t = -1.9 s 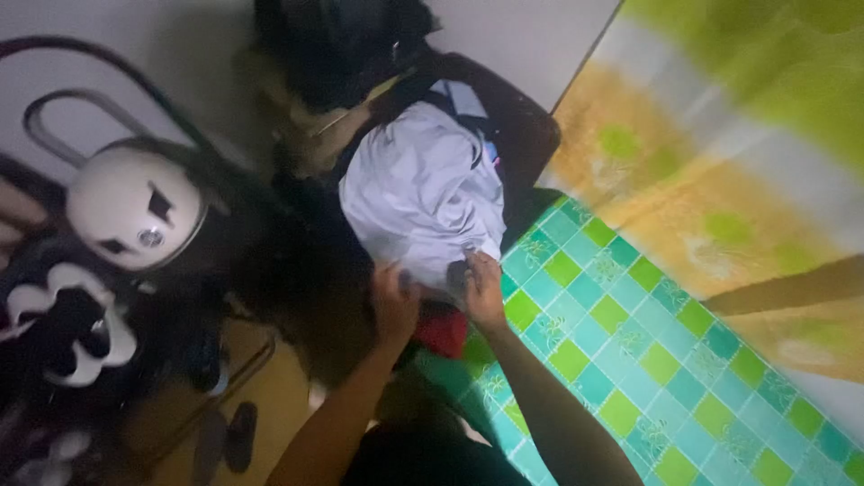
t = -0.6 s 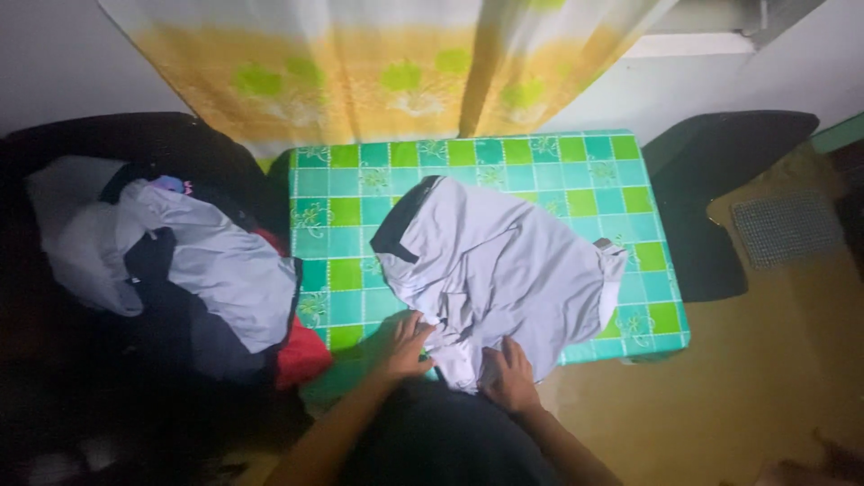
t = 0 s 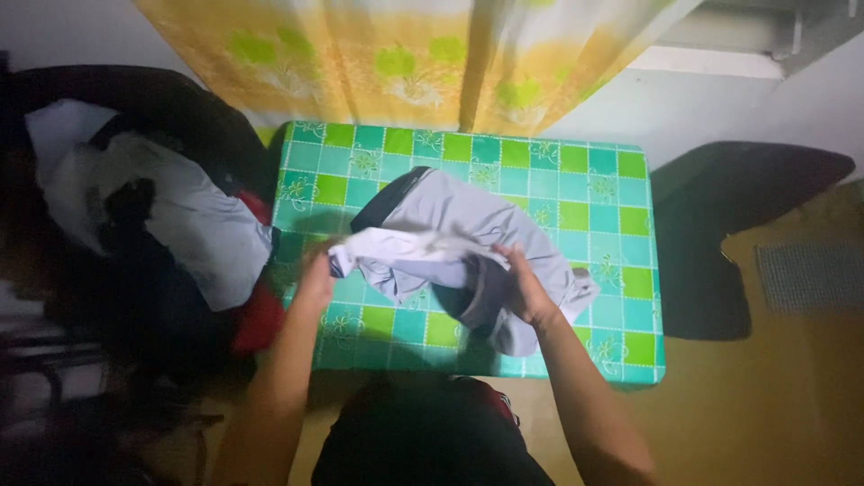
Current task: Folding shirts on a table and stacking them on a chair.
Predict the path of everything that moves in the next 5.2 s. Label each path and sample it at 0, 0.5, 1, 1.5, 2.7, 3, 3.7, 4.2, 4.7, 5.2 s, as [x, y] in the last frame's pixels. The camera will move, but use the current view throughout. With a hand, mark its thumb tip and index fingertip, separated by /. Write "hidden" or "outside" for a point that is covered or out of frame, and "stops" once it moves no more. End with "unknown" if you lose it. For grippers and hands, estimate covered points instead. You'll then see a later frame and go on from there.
black Yamaha polo shirt with white sleeves and pale inside: [459, 257] [456, 264] [418, 253] [414, 261] [457, 255] [528, 300] [531, 316] [472, 284] [472, 260] [463, 261]
left hand: [333, 245]/[344, 244] [399, 298]/[407, 302] [340, 241]/[366, 240] [332, 277]/[350, 275] [533, 277]/[527, 271] outside/[669, 480] [607, 382]/[594, 364] [316, 241]/[331, 238] [377, 246]/[391, 252] [472, 319]/[467, 314]
right hand: [519, 247]/[486, 256] [449, 324]/[452, 312] [475, 337]/[485, 303] [451, 362]/[452, 348] [550, 312]/[543, 299] [530, 312]/[521, 301] [506, 321]/[494, 314] [594, 299]/[577, 290] [537, 360]/[553, 339] [473, 290]/[476, 278]

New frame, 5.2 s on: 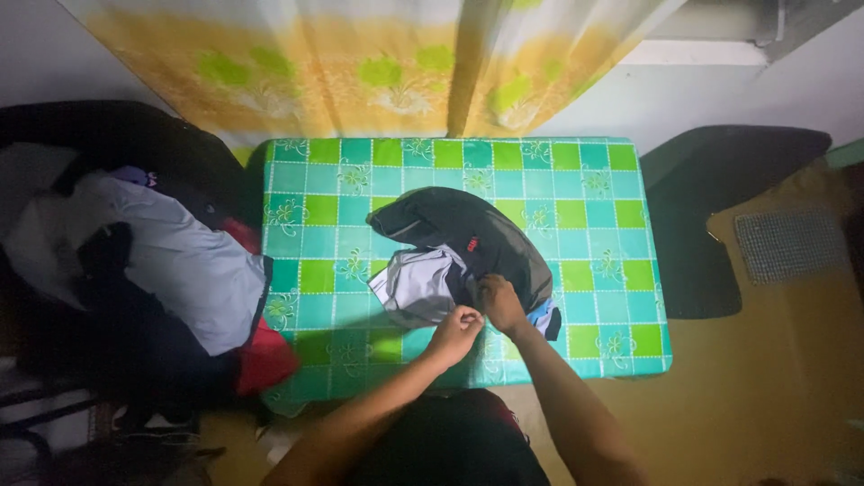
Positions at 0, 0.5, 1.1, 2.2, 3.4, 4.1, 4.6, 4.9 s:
black Yamaha polo shirt with white sleeves and pale inside: [466, 263] [501, 299] [471, 321] [478, 331] [467, 294] [411, 236] [449, 241] [442, 233]
left hand: [483, 321]/[476, 315] [469, 321]/[467, 301] [452, 304]/[434, 288] [414, 299]/[443, 298] [441, 265]/[483, 261] [361, 240]/[334, 234] [536, 420]/[536, 378] [398, 272]/[384, 261]
right hand: [480, 291]/[481, 278] [569, 281]/[562, 277] [514, 304]/[506, 294] [465, 306]/[448, 296] [466, 304]/[461, 292] [606, 196]/[624, 201] [657, 189]/[657, 180] [511, 316]/[509, 313]

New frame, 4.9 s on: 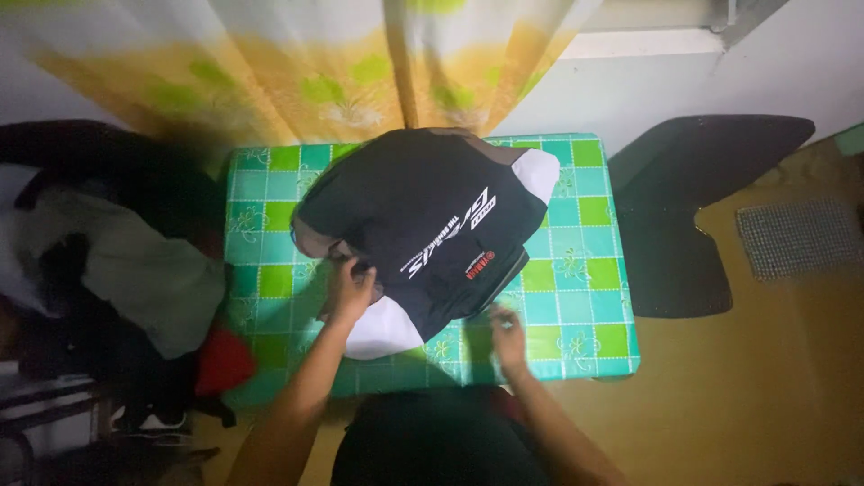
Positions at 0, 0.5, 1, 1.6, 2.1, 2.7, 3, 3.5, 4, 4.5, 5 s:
black Yamaha polo shirt with white sleeves and pale inside: [421, 232] [444, 233] [450, 234] [457, 303] [472, 294] [480, 309] [472, 287] [467, 300] [454, 242] [452, 248] [464, 257]
left hand: [376, 270]/[364, 260] [396, 280]/[386, 276] [335, 258]/[335, 255] [311, 339]/[299, 336] [290, 332]/[289, 351] [392, 258]/[380, 251] [324, 233]/[346, 233] [331, 233]/[333, 224] [331, 237]/[310, 225] [333, 330]/[323, 327] [312, 318]/[302, 325]
right hand: [494, 316]/[493, 313] [523, 315]/[510, 312] [583, 299]/[568, 288] [630, 358]/[630, 362] [659, 348]/[665, 351] [574, 248]/[588, 242] [627, 237]/[612, 229] [615, 237]/[604, 232] [600, 217]/[618, 201] [575, 327]/[576, 336] [620, 314]/[614, 326]

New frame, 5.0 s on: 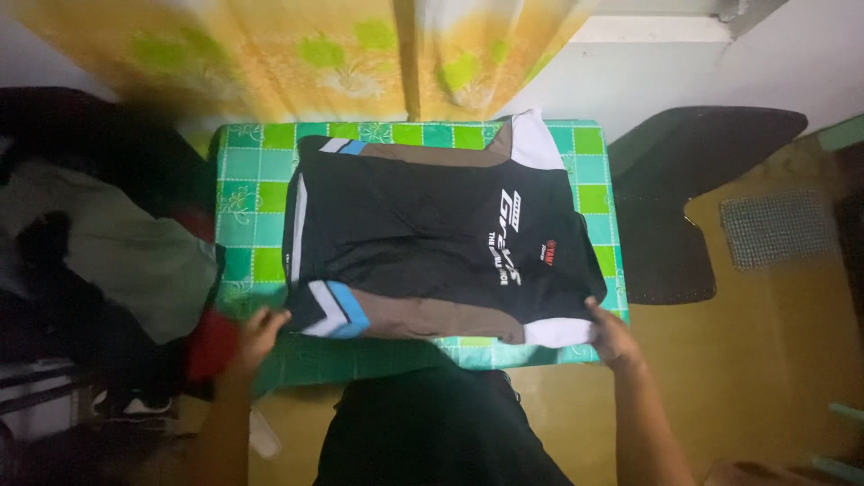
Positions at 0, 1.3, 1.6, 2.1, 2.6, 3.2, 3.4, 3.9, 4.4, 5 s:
black Yamaha polo shirt with white sleeves and pale inside: [439, 243] [431, 252] [433, 256] [422, 262] [424, 271] [415, 280] [416, 282] [401, 235] [411, 230] [420, 227]
left hand: [281, 307]/[271, 314] [279, 369]/[273, 366] [276, 378]/[271, 382] [276, 369]/[265, 370] [277, 268]/[263, 259] [283, 170]/[268, 170] [265, 163]/[261, 176] [246, 144]/[228, 134] [268, 330]/[254, 326] [268, 320]/[262, 312]
right hand: [592, 300]/[587, 310] [565, 373]/[566, 347] [559, 377]/[547, 361] [550, 419]/[526, 403] [550, 373]/[567, 399] [538, 172]/[557, 172] [558, 170]/[556, 178] [545, 122]/[557, 109] [572, 368]/[578, 382] [560, 387]/[539, 380]

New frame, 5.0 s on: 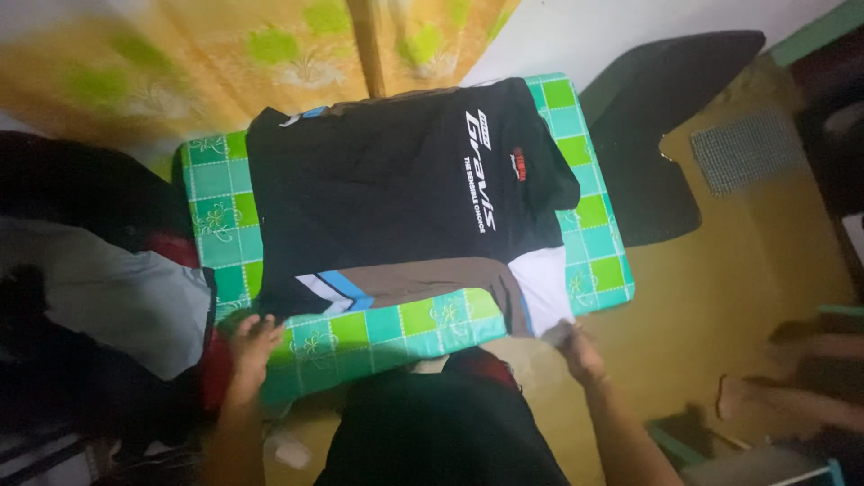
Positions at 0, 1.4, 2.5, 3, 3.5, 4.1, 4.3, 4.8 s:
black Yamaha polo shirt with white sleeves and pale inside: [412, 203] [414, 197] [405, 181] [420, 215] stops
left hand: [276, 324]/[267, 318] [282, 349]/[273, 356] [275, 275]/[266, 281] [259, 336]/[257, 334] [305, 289]/[291, 267] [294, 277]/[286, 277] [286, 278]/[280, 280] [298, 340]/[271, 351]
right hand: [577, 328]/[556, 327] [571, 271]/[567, 279] [544, 219]/[556, 210] [590, 242]/[592, 257] [541, 227]/[549, 219] [561, 213]/[552, 209] [562, 205]/[554, 192] [585, 256]/[598, 255]

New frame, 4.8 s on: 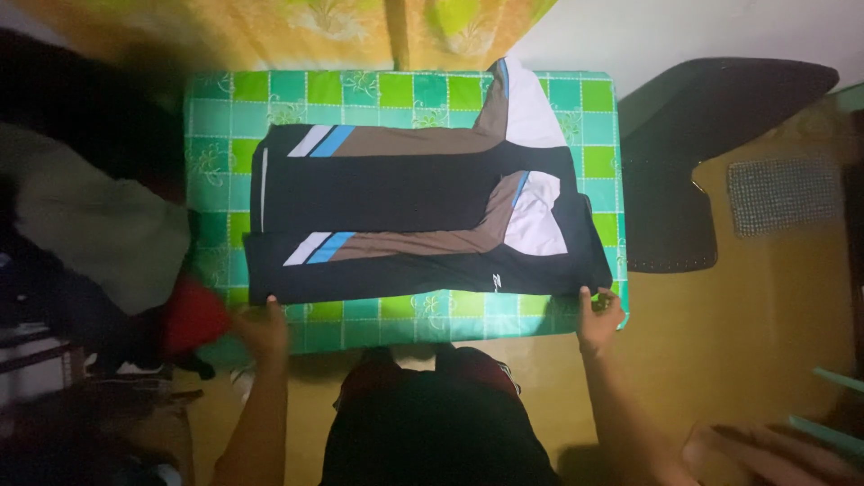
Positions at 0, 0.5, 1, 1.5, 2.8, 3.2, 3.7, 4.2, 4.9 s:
black Yamaha polo shirt with white sleeves and pale inside: [425, 209] [425, 208] [433, 212] [426, 211] [421, 211] [430, 213] [424, 221] [423, 218] [411, 221]
left hand: [274, 299]/[247, 303] [244, 294]/[242, 292] [365, 255]/[361, 235] [455, 235]/[452, 219] [490, 220]/[488, 216] [502, 243]/[510, 226] [495, 284]/[505, 248] [364, 276]/[335, 254] [583, 267]/[611, 261]
right hand: [583, 288]/[597, 289] [596, 277]/[597, 279] [582, 292]/[590, 291] [580, 245]/[593, 233] [547, 211]/[550, 210] [571, 234]/[575, 222] [541, 307]/[544, 280] [585, 289]/[610, 274] [585, 290]/[597, 287]

